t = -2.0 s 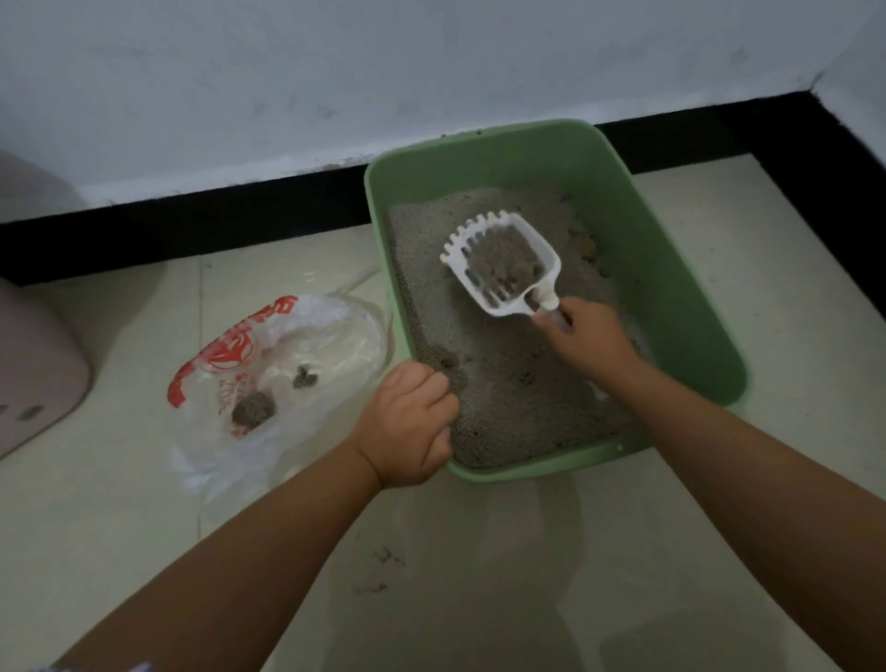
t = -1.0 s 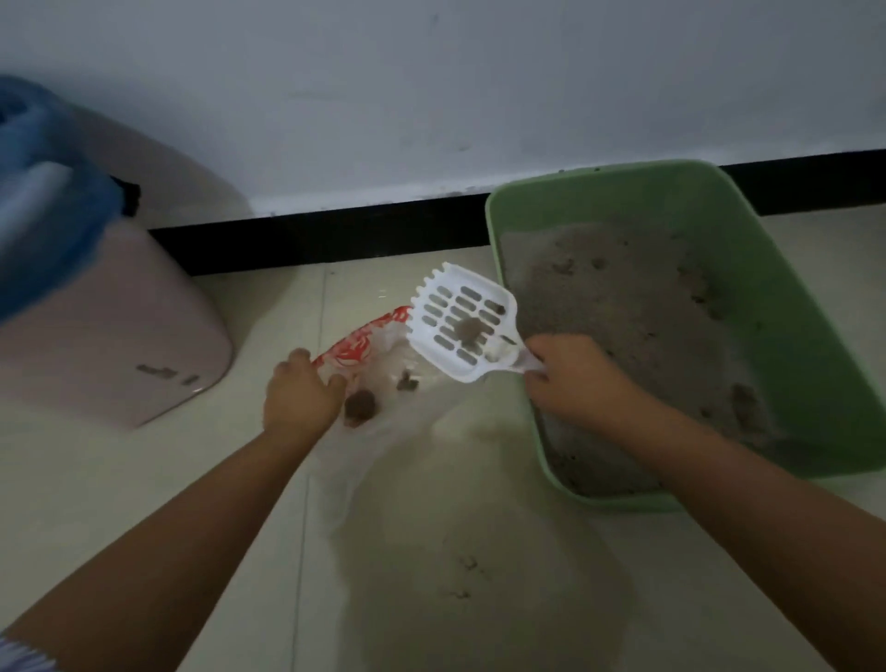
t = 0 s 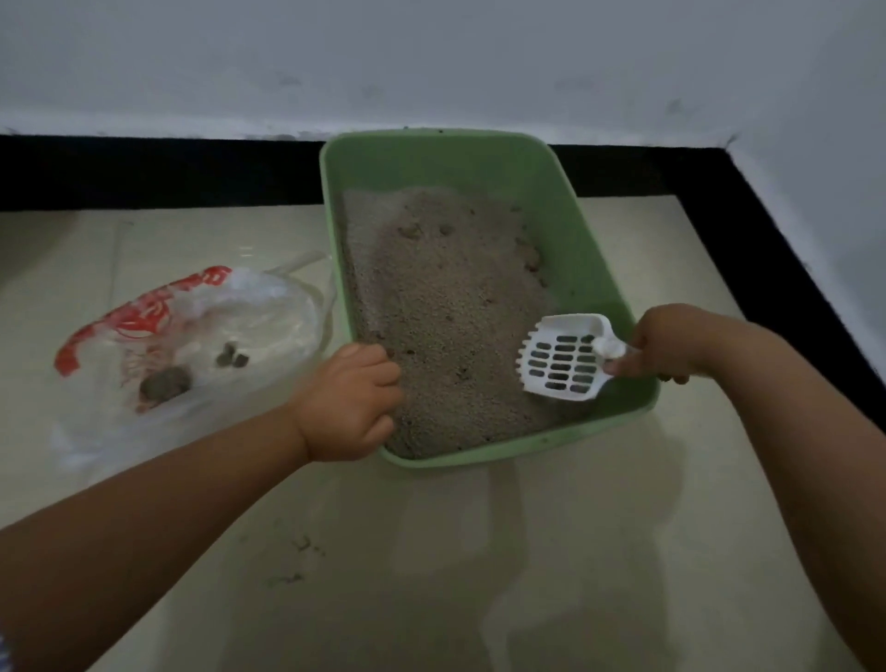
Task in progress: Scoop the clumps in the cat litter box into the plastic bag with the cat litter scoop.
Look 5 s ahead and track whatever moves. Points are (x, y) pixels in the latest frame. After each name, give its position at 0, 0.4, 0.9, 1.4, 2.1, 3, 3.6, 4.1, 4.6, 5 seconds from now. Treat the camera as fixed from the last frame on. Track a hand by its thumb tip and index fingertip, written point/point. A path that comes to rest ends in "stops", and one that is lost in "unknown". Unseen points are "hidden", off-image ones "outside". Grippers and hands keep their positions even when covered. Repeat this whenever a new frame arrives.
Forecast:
white slotted litter scoop: (570, 358) (528, 364) (464, 361) (434, 332) (503, 284) (475, 288) (238, 306) (449, 281) (525, 383) (465, 396)
left hand: (394, 405)/(371, 408) (397, 400)/(376, 408) (394, 399)/(378, 409) (394, 404)/(376, 408) (392, 403)/(375, 409) (375, 393)/(375, 380) (75, 342)/(84, 358) (215, 352)/(227, 331) (397, 432)/(382, 431) (402, 431)/(391, 428)
right hand: (599, 364)/(659, 381) (554, 372)/(587, 369) (460, 376)/(487, 384) (443, 340)/(464, 358) (533, 319)/(553, 338) (509, 326)/(531, 344) (333, 350)/(326, 328) (489, 302)/(522, 324) (540, 374)/(598, 377) (469, 394)/(521, 396)

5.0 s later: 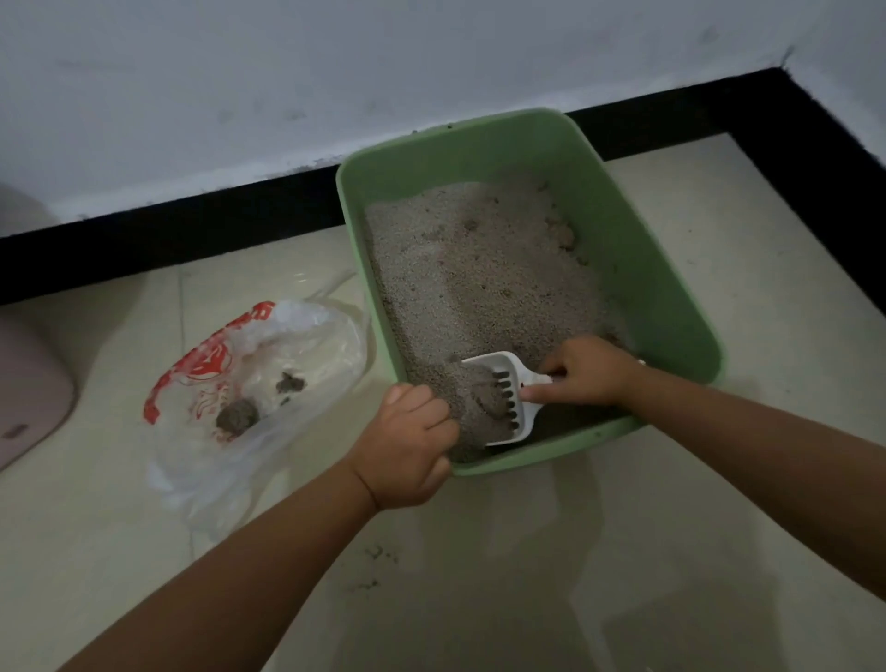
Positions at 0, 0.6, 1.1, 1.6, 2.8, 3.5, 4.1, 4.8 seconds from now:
white slotted litter scoop: (509, 395) (519, 310) (501, 314) (503, 324) (308, 363) (260, 320) (635, 276) (643, 331)
left hand: (449, 439)/(438, 437) (445, 435)/(435, 434) (436, 433)/(423, 438) (437, 431)/(421, 441) (174, 397)/(178, 408) (164, 410)/(156, 397) (442, 376)/(421, 386) (439, 392)/(425, 401)
right hand: (513, 392)/(569, 388) (562, 324)/(585, 343) (539, 310)/(574, 345) (546, 325)/(578, 360) (347, 369)/(404, 366) (344, 333)/(341, 325) (713, 297)/(701, 288) (666, 289)/(681, 288)

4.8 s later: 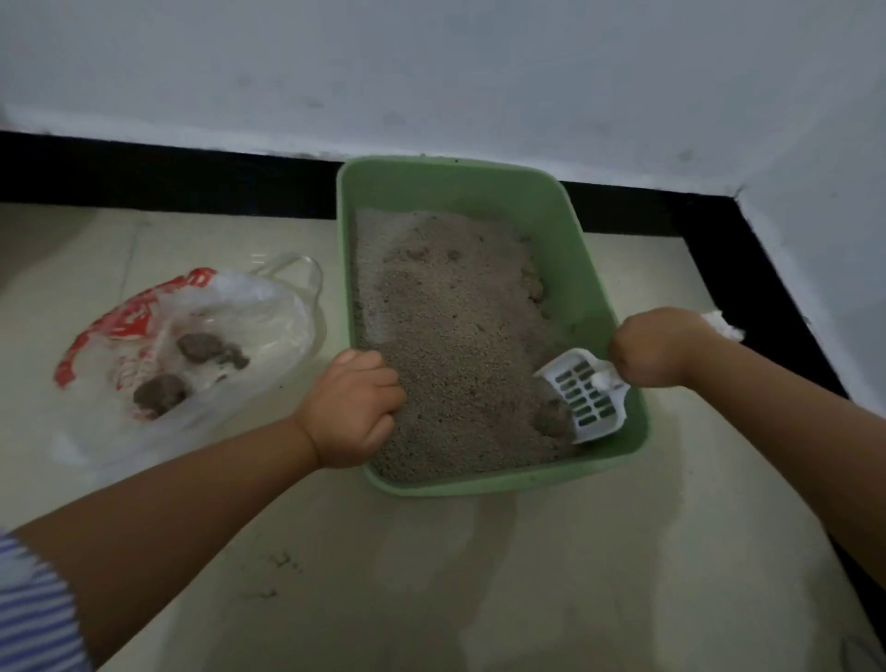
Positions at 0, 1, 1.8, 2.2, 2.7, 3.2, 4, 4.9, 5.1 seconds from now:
white slotted litter scoop: (588, 392) (489, 355) (515, 343) (510, 355) (455, 344) (303, 323) (347, 254) (530, 401) (526, 398)
clear plastic bag with red print: (187, 363) (187, 363) (187, 363) (187, 363) (187, 363) (181, 373) (224, 339) (186, 356) (186, 356)
left hand: (392, 408)/(375, 413) (376, 405)/(383, 383) (379, 423)/(362, 429) (381, 428)/(362, 432) (356, 418)/(349, 410) (96, 387)/(78, 352) (174, 368)/(187, 342) (378, 407)/(358, 395) (376, 403)/(358, 394)
right hand: (616, 359)/(627, 362) (549, 383)/(547, 394) (538, 370)/(559, 414) (556, 395)/(555, 413) (493, 420)/(495, 407) (355, 363)/(364, 343) (413, 303)/(411, 289) (593, 429)/(591, 412) (580, 410)/(574, 397)

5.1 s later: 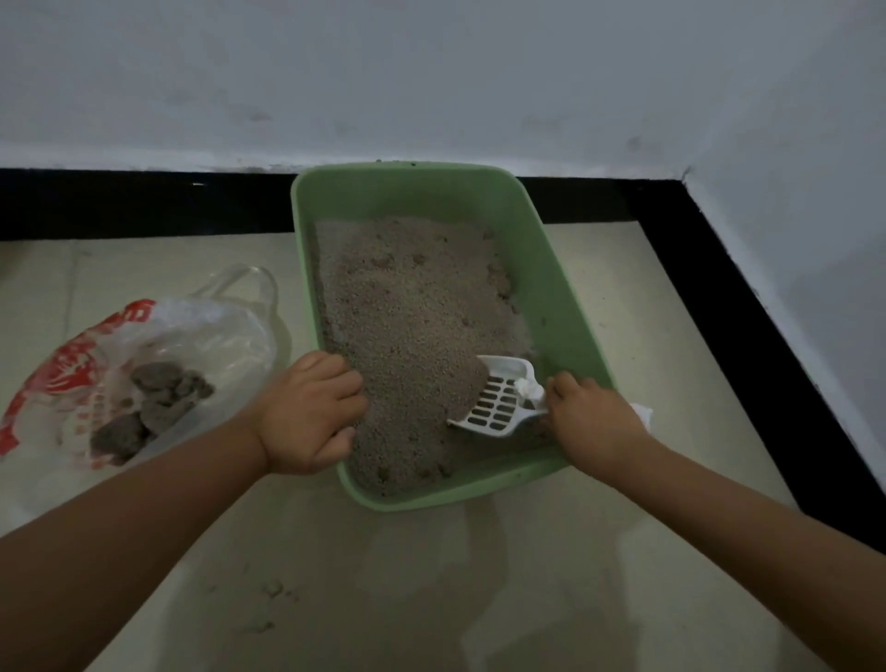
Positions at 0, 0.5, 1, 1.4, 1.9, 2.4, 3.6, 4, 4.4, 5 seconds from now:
white slotted litter scoop: (504, 396) (497, 382) (448, 330) (420, 300) (420, 295) (401, 272) (423, 263) (442, 310) (453, 314) (419, 334)
left hand: (355, 421)/(336, 412) (358, 420)/(339, 415) (363, 412)/(348, 409) (354, 419)/(337, 412) (352, 420)/(341, 409) (349, 421)/(341, 409) (352, 420)/(334, 411) (356, 414)/(336, 411) (348, 417)/(335, 414) (330, 412)/(312, 403)
right hand: (557, 403)/(550, 390) (545, 397)/(533, 363) (456, 345)/(462, 332) (431, 311)/(433, 308) (416, 310)/(427, 291) (424, 291)/(432, 287) (454, 312)/(459, 293) (482, 357)/(487, 340) (483, 374)/(489, 346) (467, 383)/(472, 352)

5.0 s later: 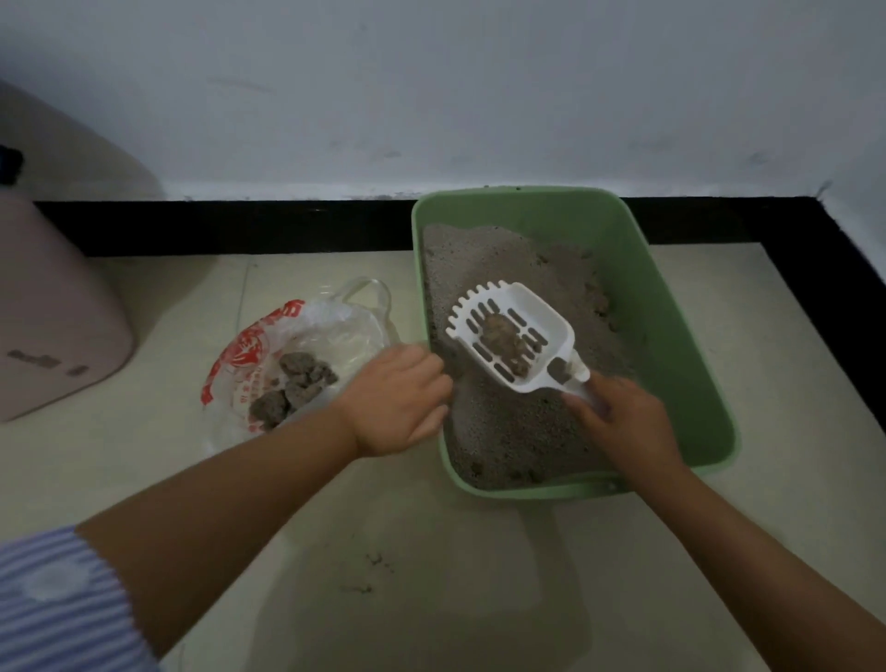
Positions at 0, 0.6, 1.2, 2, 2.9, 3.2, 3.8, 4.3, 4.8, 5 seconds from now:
white slotted litter scoop: (518, 341) (359, 327) (329, 298) (632, 388) (574, 275) (575, 272) (577, 268) (544, 318) (483, 301) (396, 328)
clear plastic bag with red print: (291, 376) (292, 396) (298, 399) (283, 376) (283, 376) (283, 376) (283, 376) (283, 376) (283, 376) (301, 394)
left hand: (437, 401)/(421, 393) (214, 388)/(214, 404) (215, 391)/(214, 389) (464, 385)/(447, 385) (457, 375)/(441, 391) (458, 375)/(439, 392) (459, 373)/(443, 388) (457, 391)/(440, 406) (345, 359)/(347, 343) (241, 375)/(202, 348)
right hand: (563, 390)/(569, 361) (416, 349)/(408, 316) (429, 323)/(417, 303) (676, 416)/(679, 391) (599, 305)/(608, 259) (608, 304)/(612, 305) (601, 328)/(606, 321) (591, 375)/(594, 367) (531, 349)/(538, 339) (445, 366)/(453, 345)

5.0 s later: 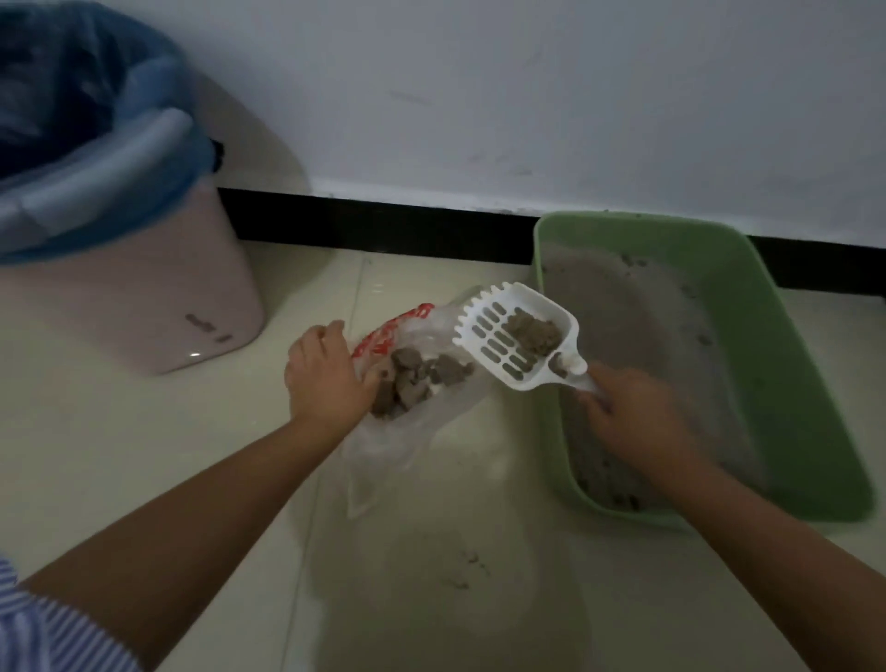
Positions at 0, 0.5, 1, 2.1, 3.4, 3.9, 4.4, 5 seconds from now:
white slotted litter scoop: (523, 338) (476, 329) (463, 300) (714, 373) (645, 298) (620, 307) (643, 309) (689, 339)
clear plastic bag with red print: (410, 388) (416, 395) (418, 395) (402, 350) stops
left hand: (371, 362)/(337, 333) (372, 360)/(370, 376) (361, 362)/(359, 382) (581, 371)/(546, 372) (573, 364)/(554, 372) (566, 360)/(546, 372) (562, 365)/(542, 373) (566, 370)/(541, 379)
right hand: (574, 381)/(575, 362) (555, 391)/(548, 369) (543, 337)/(536, 331) (750, 395)/(759, 385) (655, 300)/(660, 303) (619, 303)/(626, 320) (668, 332)/(681, 356) (723, 383)/(754, 416)

